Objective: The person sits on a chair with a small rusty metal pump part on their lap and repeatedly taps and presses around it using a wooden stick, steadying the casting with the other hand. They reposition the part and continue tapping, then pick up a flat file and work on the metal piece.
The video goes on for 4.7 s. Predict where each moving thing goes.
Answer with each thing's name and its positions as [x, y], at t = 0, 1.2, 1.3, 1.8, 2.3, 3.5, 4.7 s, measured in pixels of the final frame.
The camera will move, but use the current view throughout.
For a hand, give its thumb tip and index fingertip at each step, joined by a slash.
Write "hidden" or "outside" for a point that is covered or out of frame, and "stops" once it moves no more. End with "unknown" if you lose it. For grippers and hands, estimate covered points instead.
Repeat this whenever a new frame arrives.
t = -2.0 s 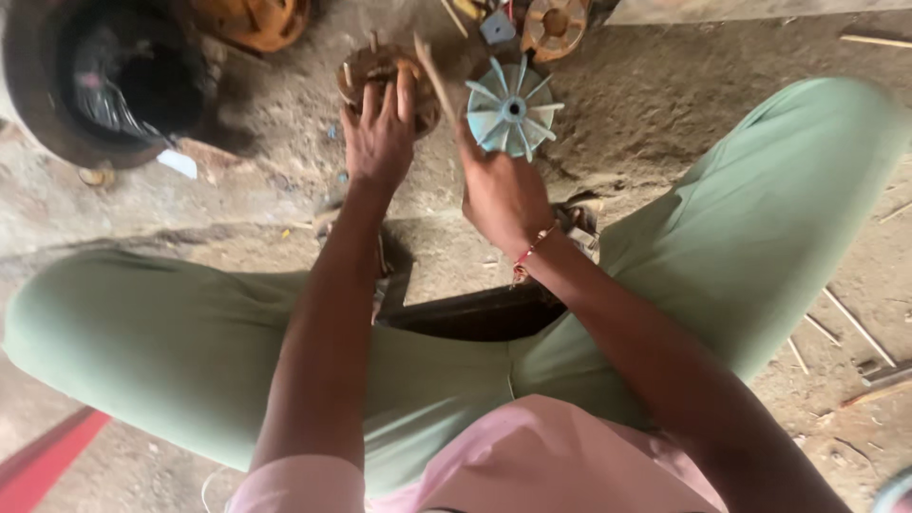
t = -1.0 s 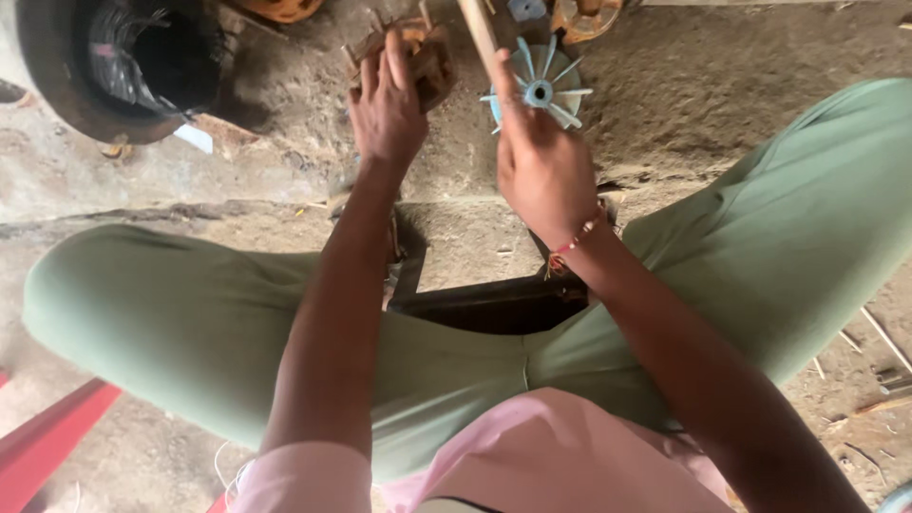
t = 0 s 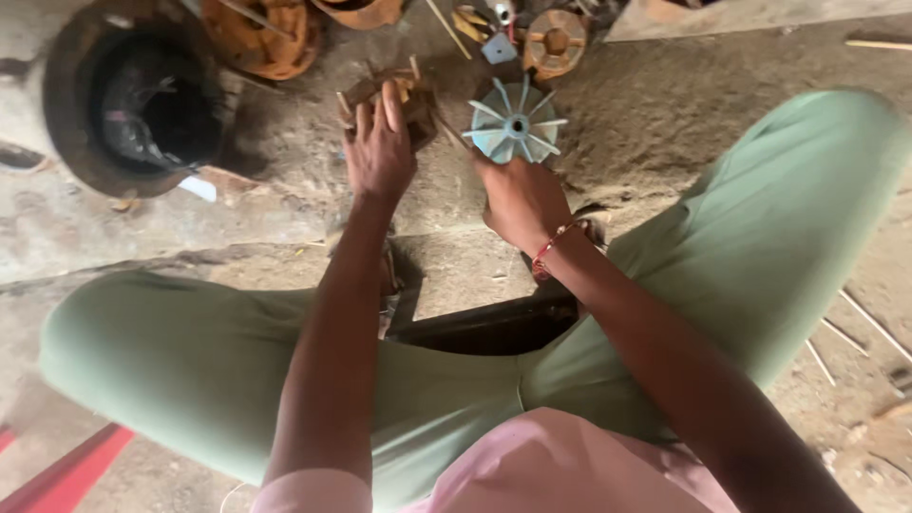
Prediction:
rusty metal pump casting: [390, 111] [387, 98] [388, 99] [381, 98] [378, 107] [360, 125] [364, 114]
flat metal file: [459, 140] [456, 124] [466, 107] [458, 118] [447, 167] [417, 138] [426, 121]
left hand: [398, 129]/[378, 77] [385, 121]/[384, 61] [383, 121]/[379, 59] [379, 119]/[366, 63] [371, 137]/[365, 87] [340, 147]/[333, 109] [344, 144]/[332, 93]
right hand: [496, 191]/[466, 133] [516, 183]/[483, 135] [511, 172]/[485, 119] [501, 179]/[476, 143] [485, 199]/[455, 170] [457, 201]/[442, 153] [466, 171]/[448, 128]

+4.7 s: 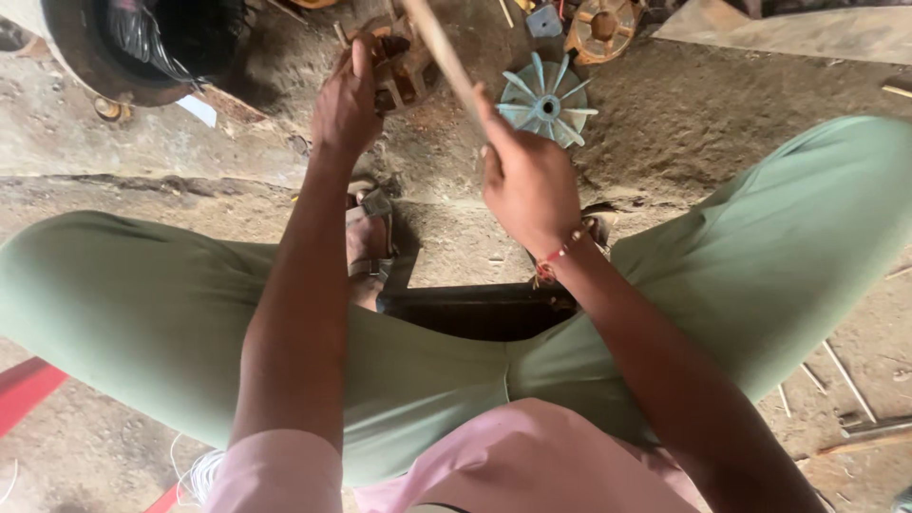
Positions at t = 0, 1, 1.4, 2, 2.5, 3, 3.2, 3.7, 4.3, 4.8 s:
rusty metal pump casting: [390, 68] [385, 61] [391, 66] [392, 61] [397, 67] [403, 63] [406, 58] [403, 62] [409, 46] [413, 52]
flat metal file: [462, 86] [447, 108] [468, 95] [451, 121] [467, 93] [491, 87] [481, 139] [473, 102] [484, 103] [501, 75]
left hand: [363, 96]/[361, 39] [369, 91]/[357, 25] [369, 97]/[367, 40] [371, 99]/[368, 36] [372, 89]/[381, 39] [393, 89]/[405, 35] [391, 87]/[405, 42] [397, 87]/[407, 30] [382, 73]/[385, 1] [388, 73]/[395, 4]
right hand: [492, 147]/[483, 97] [484, 171]/[462, 124] [486, 150]/[480, 91] [500, 178]/[470, 120] [506, 171]/[493, 109] [519, 154]/[516, 98] [519, 185]/[488, 130] [526, 195]/[503, 130] [542, 170]/[514, 122] [533, 130]/[517, 80]

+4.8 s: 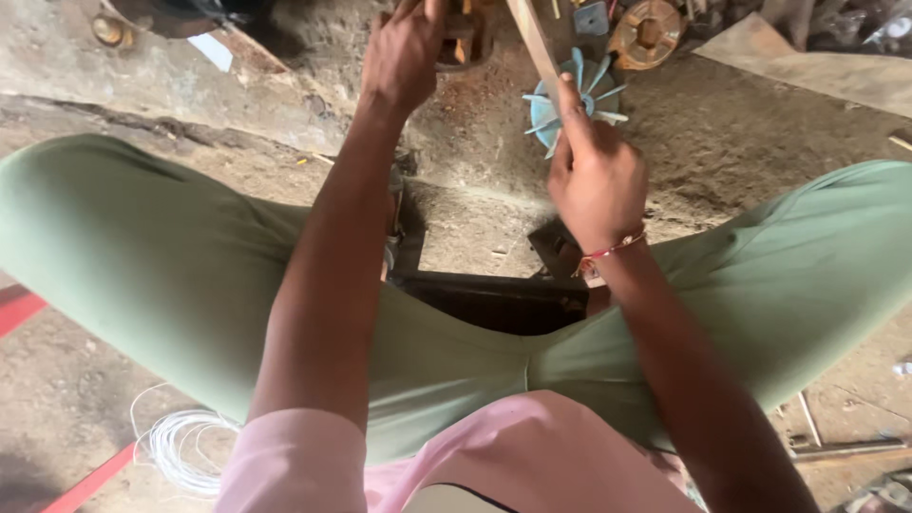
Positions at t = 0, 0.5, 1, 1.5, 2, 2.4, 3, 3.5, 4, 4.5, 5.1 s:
rusty metal pump casting: [445, 29] [447, 14] [445, 24] [441, 17] [445, 14] [451, 11] [483, 26] [484, 50] [492, 51] [465, 48] [469, 53]
flat metal file: [546, 68] [526, 94] [553, 54] [529, 104] [547, 57] [562, 63] [682, 38] [683, 62] outside outside outside
left hand: [415, 46]/outside [424, 37]/outside [415, 45]/outside [428, 45]/outside [431, 45]/outside [432, 47]/outside [466, 39]/outside [470, 82]/[466, 18] [480, 53]/[479, 0] [484, 86]/[472, 91] [498, 81]/[499, 85]
right hand: [566, 130]/[563, 77] [573, 175]/[552, 117] [572, 126]/[575, 74] [566, 161]/[547, 106] [574, 152]/[572, 80] [589, 137]/[582, 82] [688, 104]/[702, 54] [695, 123]/[708, 73] [900, 206]/outside outside outside

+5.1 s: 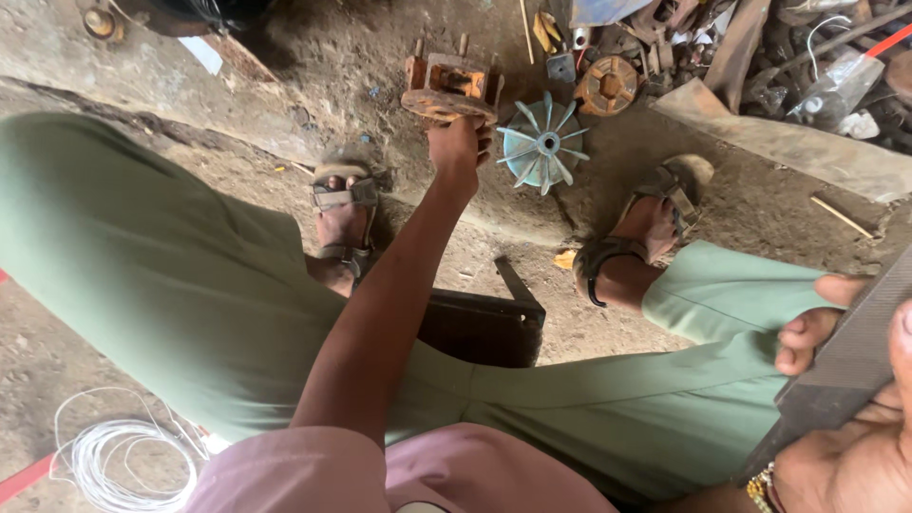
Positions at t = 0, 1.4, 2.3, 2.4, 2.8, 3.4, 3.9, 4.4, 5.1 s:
flat metal file: [872, 325] [903, 226] outside outside [794, 130] [695, 91] [784, 152] [547, 220] [587, 145]
left hand: [478, 117]/[479, 121] [462, 119]/[449, 93] [484, 72]/[466, 62] [470, 76]/[456, 62] [435, 79]/[423, 59] [405, 132]/[398, 121] [425, 154]/[412, 143] [474, 159]/[438, 72] [476, 138]/[460, 68]
right hand: [898, 345]/[834, 324] [911, 293]/[855, 265] outside outside [764, 243]/[797, 169] [717, 86]/[677, 88] [765, 182]/[739, 162] [542, 240]/[532, 233] [620, 184]/[619, 158]

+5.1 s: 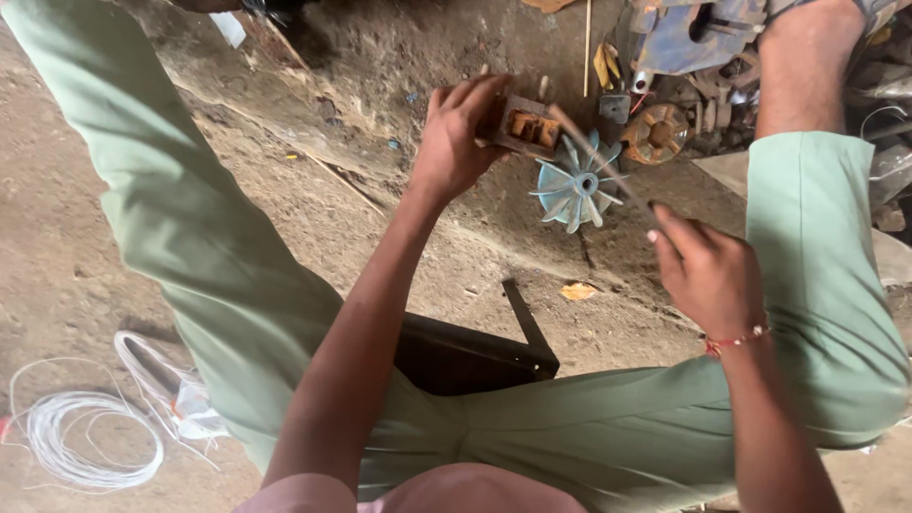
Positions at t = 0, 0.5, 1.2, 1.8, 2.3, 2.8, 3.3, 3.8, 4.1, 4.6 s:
rusty metal pump casting: [519, 125] [526, 130] [524, 123] [523, 121] [521, 122] [518, 107] stops
flat metal file: [627, 188] [619, 185] [581, 218] [578, 211] [597, 209] [602, 199] [577, 207] [591, 195] [577, 202] [576, 221]
left hand: [507, 151]/[507, 77] [494, 140]/[486, 73] [476, 96]/[483, 80] [522, 176]/[471, 63] [517, 178]/[469, 58] [510, 165]/[470, 29] [520, 171]/[479, 39] [524, 169]/[492, 45] [524, 172]/[490, 40] [515, 173]/[481, 43]
right hand: [653, 236]/[658, 209] [649, 235]/[653, 207] [605, 259]/[603, 234] [605, 270]/[600, 216] [610, 273]/[613, 227] [622, 268]/[626, 221] [604, 267]/[597, 218] [613, 279]/[608, 230] [605, 266]/[592, 215] [582, 270]/[592, 216]

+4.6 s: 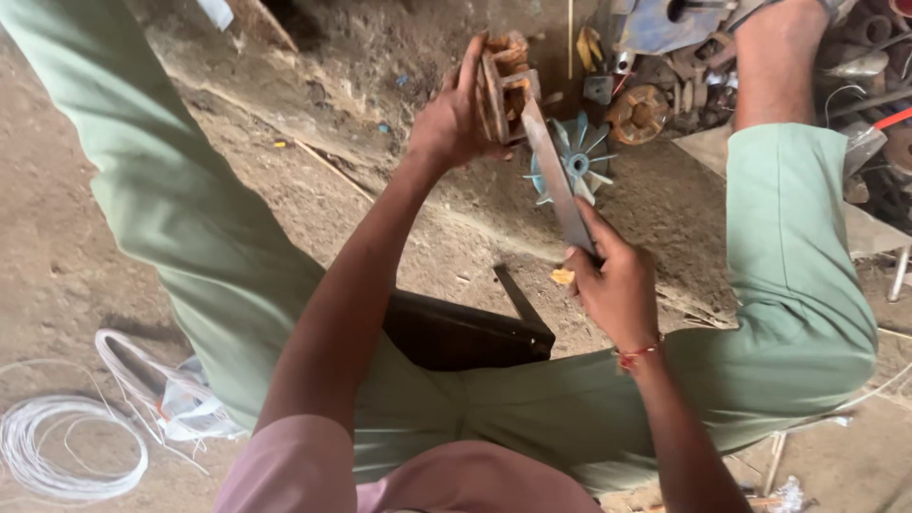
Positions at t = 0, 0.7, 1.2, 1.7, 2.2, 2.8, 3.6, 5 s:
rusty metal pump casting: [507, 90] [498, 98] [463, 99] [468, 94] [471, 81] [506, 91] stops
flat metal file: [563, 202] [542, 225] [535, 220] [547, 211] [552, 185] [576, 200] [552, 227] [553, 213]
left hand: [501, 162]/[465, 33] [498, 129]/[463, 71] [460, 131]/[410, 80] [488, 137]/[457, 123] [509, 129]/[487, 106] [508, 131]/[514, 143] [483, 120]/[488, 119] [471, 119]/[494, 115]
right hand: [570, 251]/[578, 197] [546, 238]/[541, 197] [531, 242]/[541, 192] [542, 233]/[555, 185] [555, 224]/[564, 172] [582, 249]/[589, 195] [558, 268]/[564, 218] [560, 273]/[570, 217]

